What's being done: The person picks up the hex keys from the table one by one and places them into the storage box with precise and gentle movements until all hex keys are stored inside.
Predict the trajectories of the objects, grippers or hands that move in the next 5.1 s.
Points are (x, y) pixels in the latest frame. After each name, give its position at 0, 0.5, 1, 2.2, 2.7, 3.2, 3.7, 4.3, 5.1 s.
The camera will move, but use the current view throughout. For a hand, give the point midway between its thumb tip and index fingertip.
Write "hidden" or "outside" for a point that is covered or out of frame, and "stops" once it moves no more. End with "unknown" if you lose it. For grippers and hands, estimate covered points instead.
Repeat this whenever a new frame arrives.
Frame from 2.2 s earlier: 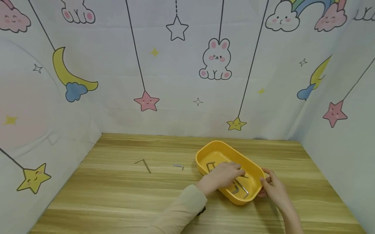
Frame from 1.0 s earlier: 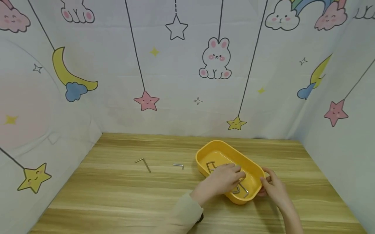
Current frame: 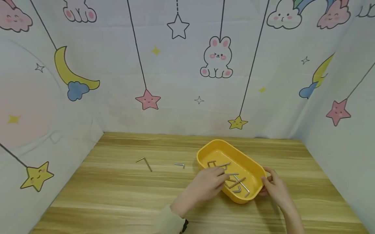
left hand: (223, 179) (208, 174) (192, 172) (182, 163) (183, 162) (183, 163) (185, 166) (193, 167) (213, 166)

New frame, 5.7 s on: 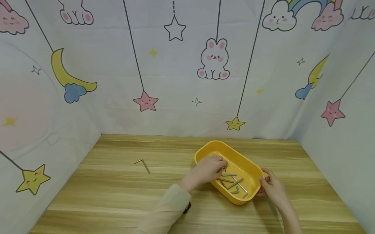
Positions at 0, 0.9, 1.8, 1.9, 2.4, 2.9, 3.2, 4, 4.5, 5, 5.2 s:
short silver hex key: (224, 169) (233, 171) (229, 173) stops
left hand: (219, 168) (230, 170) (228, 172) (227, 173) (222, 174) (207, 171) (198, 169) (172, 178) (156, 177) (149, 173) (148, 170)

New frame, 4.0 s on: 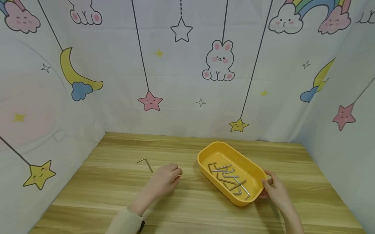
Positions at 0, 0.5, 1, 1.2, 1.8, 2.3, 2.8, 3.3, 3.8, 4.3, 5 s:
long thin bronze hex key: (148, 164) (148, 164) (148, 164) hidden hidden hidden hidden hidden hidden hidden (183, 169)
left hand: (177, 175) (161, 174) (154, 171) (152, 168) (150, 166) (153, 165) (153, 163) (153, 163) (158, 163) (166, 166) (177, 169)

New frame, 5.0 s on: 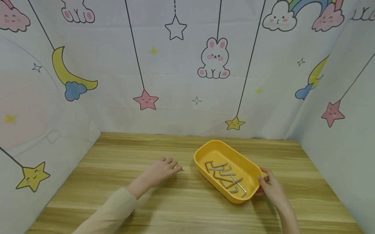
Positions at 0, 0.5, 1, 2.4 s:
long thin bronze hex key: (179, 168) (190, 168) (204, 160) hidden
left hand: (174, 168) (183, 167) (196, 159) unknown

